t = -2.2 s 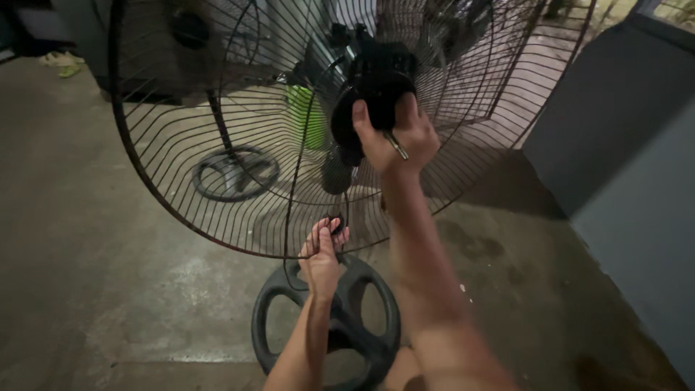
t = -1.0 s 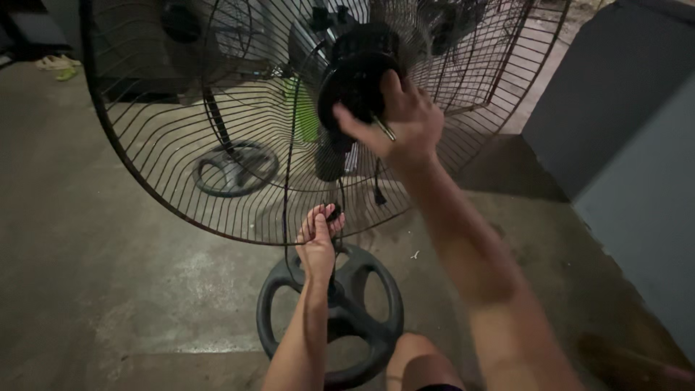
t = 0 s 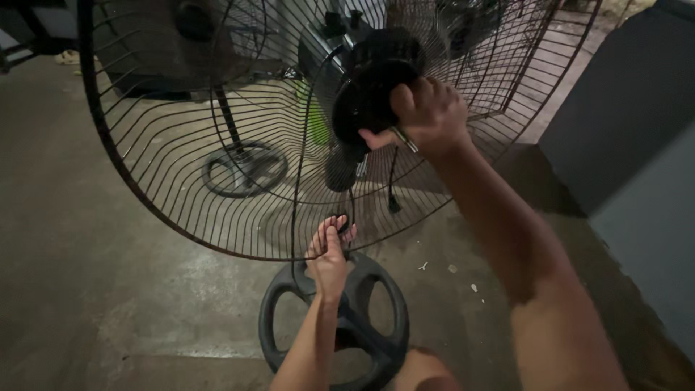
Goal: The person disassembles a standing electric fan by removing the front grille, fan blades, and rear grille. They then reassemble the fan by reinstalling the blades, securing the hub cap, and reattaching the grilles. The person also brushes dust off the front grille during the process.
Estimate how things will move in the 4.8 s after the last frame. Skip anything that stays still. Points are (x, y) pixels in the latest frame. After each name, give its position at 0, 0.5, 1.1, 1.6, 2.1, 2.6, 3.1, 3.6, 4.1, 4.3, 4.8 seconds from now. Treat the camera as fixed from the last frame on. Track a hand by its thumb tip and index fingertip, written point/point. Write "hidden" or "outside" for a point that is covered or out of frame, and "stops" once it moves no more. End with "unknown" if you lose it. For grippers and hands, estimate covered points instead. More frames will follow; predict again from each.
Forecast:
black round grille lock nut: (376, 104) (387, 106) (391, 105) (372, 100) (369, 121) (386, 125) (390, 123) (393, 118) (407, 118) (413, 120) (398, 116)
black wire rear fan grille: (347, 85) (358, 91) (359, 86) (342, 95) (342, 95) (360, 110) (368, 105) (368, 102) (381, 104) (386, 106) (374, 98)
left hand: (335, 227)/(337, 219) (343, 229)/(347, 220) (341, 228)/(347, 218) (312, 259)/(288, 252) (359, 197)/(335, 169) (378, 157)/(369, 120) (390, 159)/(373, 120) (388, 154)/(382, 117) (386, 151)/(395, 120) (391, 145)/(408, 111) (385, 148)/(388, 115)
right hand: (359, 133)/(409, 101) (361, 120)/(414, 87) (369, 110)/(421, 84) (382, 162)/(424, 109) (393, 151)/(418, 119) (393, 158)/(399, 120) (403, 160)/(394, 115) (404, 149)/(401, 114) (404, 154)/(421, 119) (412, 153)/(427, 121) (393, 154)/(422, 111)

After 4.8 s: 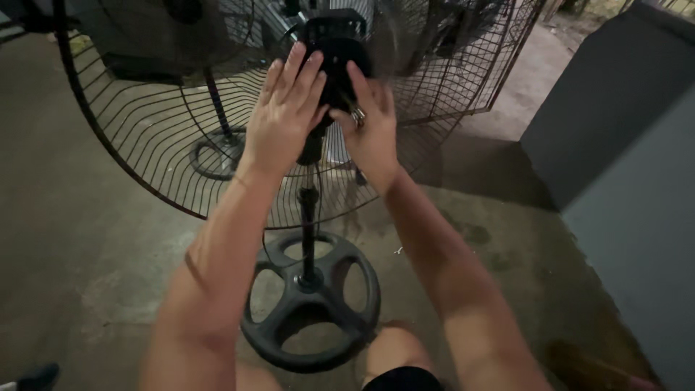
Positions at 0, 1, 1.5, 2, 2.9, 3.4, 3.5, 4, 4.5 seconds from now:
black round grille lock nut: (335, 76) (334, 79) (340, 76) (335, 79) (317, 75) (327, 71) (327, 71) (328, 77) (335, 79)
black wire rear fan grille: (313, 59) (311, 62) (314, 65) (312, 70) (294, 66) (304, 60) (303, 60) (303, 64) (306, 70)
left hand: (323, 104)/(322, 71) (314, 100)/(312, 70) (321, 101)/(322, 74) (312, 110)/(321, 77) (317, 195)/(315, 180) (315, 107)/(312, 64) (320, 107)/(317, 64) (315, 111)/(318, 73) (317, 107)/(324, 81)
right hand: (330, 109)/(349, 67) (332, 105)/(339, 71) (339, 107)/(347, 75) (336, 114)/(345, 79) (368, 187)/(357, 190) (330, 103)/(346, 62) (328, 103)/(337, 61) (330, 110)/(331, 70) (340, 109)/(339, 74)

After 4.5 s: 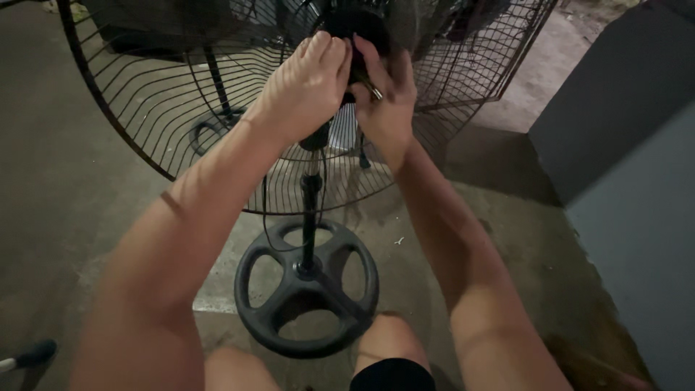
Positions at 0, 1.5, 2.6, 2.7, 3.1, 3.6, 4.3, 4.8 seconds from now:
black round grille lock nut: (352, 48) (348, 52) (348, 48) (343, 46) (337, 53) (341, 48) (346, 49) (337, 88)
black wire rear fan grille: (321, 37) (325, 37) (326, 30) (319, 26) (309, 29) (317, 24) (319, 33) (309, 60)
left hand: (332, 77)/(341, 49) (330, 78)/(342, 38) (332, 70)/(343, 37) (324, 68)/(339, 32) (317, 79)/(329, 42) (328, 74)/(339, 38) (333, 82)/(354, 51) (330, 129)/(337, 95)
right hand: (355, 81)/(358, 41) (352, 84)/(359, 40) (357, 86)/(361, 48) (354, 76)/(361, 58) (346, 88)/(353, 43) (351, 81)/(356, 41) (355, 80)/(360, 42) (336, 139)/(356, 99)

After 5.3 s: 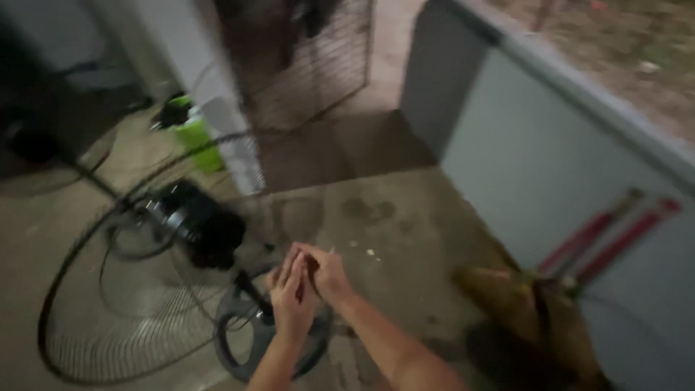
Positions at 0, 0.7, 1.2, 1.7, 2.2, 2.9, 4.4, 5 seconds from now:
black three-blade fan propeller: hidden hidden hidden hidden hidden hidden outside (339, 265)
left hand: (298, 277)/(295, 257) (432, 367)/(446, 361) outside unknown
right hand: (308, 258)/(298, 235) (458, 389)/(466, 374) outside unknown

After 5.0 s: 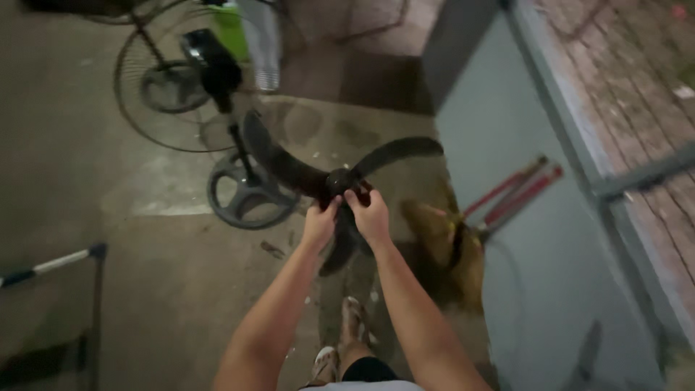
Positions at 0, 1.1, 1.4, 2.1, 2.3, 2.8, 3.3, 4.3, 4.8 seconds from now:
black three-blade fan propeller: (341, 182) (270, 145) (285, 136) (266, 98) (268, 101) (272, 96) (290, 89) (266, 89) (255, 89)
left hand: (337, 195)/(336, 195) (272, 153)/(266, 148) (264, 151)/(266, 145) (245, 80)/(252, 80) (246, 90)/(256, 90) (250, 88)/(255, 88) (253, 89)/(257, 83) (249, 84)/(254, 86) (241, 86)/(247, 84)
right hand: (349, 192)/(357, 188) (278, 149)/(282, 130) (286, 145)/(292, 127) (273, 112)/(282, 89) (275, 113)/(284, 91) (279, 108)/(285, 87) (294, 100)/(295, 85) (272, 101)/(273, 82) (262, 100)/(266, 77)

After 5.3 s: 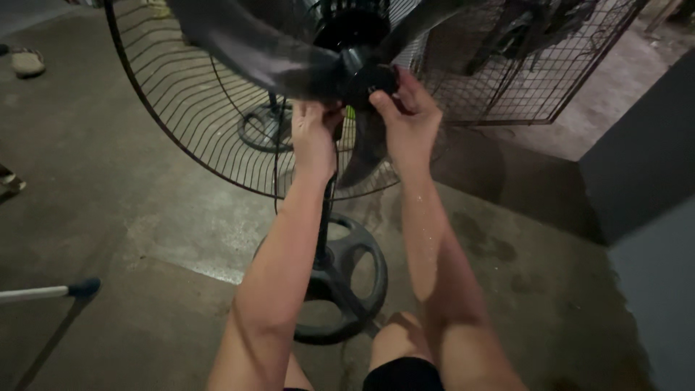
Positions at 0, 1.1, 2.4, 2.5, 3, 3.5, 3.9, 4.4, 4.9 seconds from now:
black three-blade fan propeller: (367, 78) (371, 78) (321, 55) (321, 55) (321, 55) (321, 55) hidden hidden hidden
left hand: (319, 98)/(324, 89) (356, 101)/(347, 99) (367, 194)/(372, 187) (371, 193)/(375, 187) (385, 199)/(382, 179) (432, 228)/(443, 204) (540, 339)/(556, 306) outside unknown
right hand: (374, 95)/(398, 67) (371, 99)/(398, 59) (390, 181)/(419, 157) (391, 184)/(414, 161) (410, 191)/(425, 178) (460, 230)/(479, 221) (580, 359)/(612, 364) outside unknown

